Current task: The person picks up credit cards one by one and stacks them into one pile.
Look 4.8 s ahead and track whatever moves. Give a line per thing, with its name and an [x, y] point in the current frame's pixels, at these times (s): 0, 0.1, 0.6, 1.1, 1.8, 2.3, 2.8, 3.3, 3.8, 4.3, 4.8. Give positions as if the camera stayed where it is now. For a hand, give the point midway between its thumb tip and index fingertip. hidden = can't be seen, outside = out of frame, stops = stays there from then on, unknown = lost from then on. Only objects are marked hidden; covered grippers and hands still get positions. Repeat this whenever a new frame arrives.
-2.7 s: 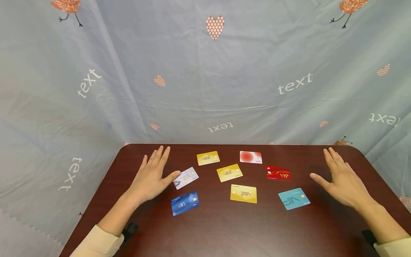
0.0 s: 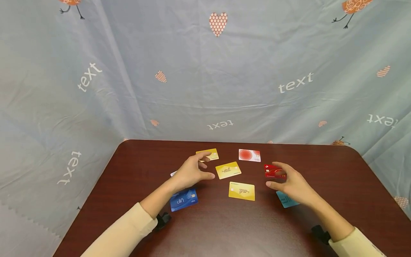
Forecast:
left hand: [204, 163] [206, 165] [212, 173] [218, 180] [222, 186] [223, 189] [224, 190] [223, 190] [224, 192] stops
right hand: [260, 171] [258, 172] [250, 179] [247, 187] [244, 191] stops

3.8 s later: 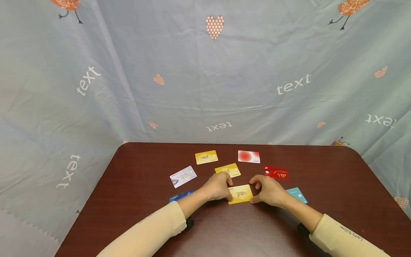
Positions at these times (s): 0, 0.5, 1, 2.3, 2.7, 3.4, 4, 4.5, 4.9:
gold VIP card: [240, 194] [239, 194] [240, 193] [237, 194] [237, 199] [237, 206] [237, 216] [236, 222] [237, 226]
left hand: [223, 193] [221, 196] [221, 195] [218, 189] [217, 194] [217, 203] [217, 211] [216, 218] [216, 221]
right hand: [240, 193] [240, 194] [241, 193] [238, 190] [237, 193] [236, 201] [236, 210] [237, 216] [237, 220]

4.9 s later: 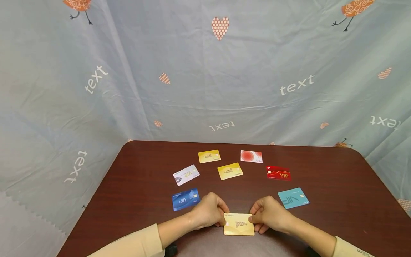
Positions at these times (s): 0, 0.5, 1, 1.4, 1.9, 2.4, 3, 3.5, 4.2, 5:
left hand: [218, 219] [218, 220] [216, 219] [216, 220] [217, 220] [217, 219] [217, 220] [214, 207] [197, 195] [178, 189]
right hand: [240, 218] [240, 219] [240, 220] [240, 220] [240, 220] [240, 220] [240, 219] [240, 209] [233, 195] [219, 187]

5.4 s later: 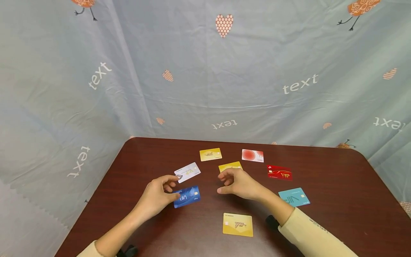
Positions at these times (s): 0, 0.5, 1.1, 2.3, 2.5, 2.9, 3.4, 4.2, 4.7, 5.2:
dark blue VIP card: [186, 197] [186, 197] [186, 197] [186, 197] [186, 196] [186, 197] [185, 197] [187, 196] [191, 196] [196, 197]
left hand: [171, 186] [164, 189] [166, 192] [170, 198] [170, 198] [170, 199] [166, 198] [170, 193] [174, 192] [180, 191]
right hand: [210, 184] [199, 186] [191, 188] [188, 193] [188, 193] [188, 193] [186, 191] [189, 187] [193, 187] [199, 189]

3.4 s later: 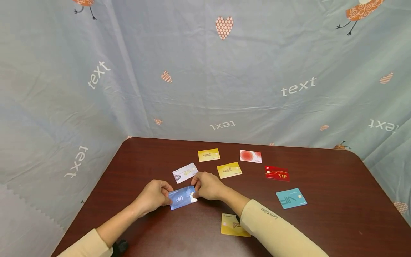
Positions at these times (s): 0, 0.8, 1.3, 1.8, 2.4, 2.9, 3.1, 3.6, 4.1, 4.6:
dark blue VIP card: [183, 197] [185, 197] [190, 196] [195, 197] [201, 199] [207, 200] [209, 201] [214, 204] [220, 208] [224, 211]
left hand: [165, 198] [169, 193] [173, 192] [178, 192] [184, 192] [189, 194] [191, 194] [196, 196] [201, 199] [206, 201]
right hand: [185, 191] [188, 188] [192, 188] [197, 189] [202, 191] [208, 193] [210, 194] [215, 196] [221, 200] [226, 204]

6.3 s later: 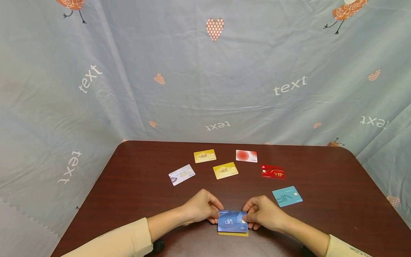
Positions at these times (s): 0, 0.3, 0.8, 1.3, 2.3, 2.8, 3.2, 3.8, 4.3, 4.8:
left hand: [214, 213] [214, 214] [214, 216] [213, 217] [212, 216] [212, 216] [212, 216] [216, 211] [224, 195] [236, 185]
right hand: [233, 216] [234, 216] [234, 218] [234, 219] [234, 220] [234, 221] [235, 222] [239, 215] [249, 204] [264, 194]

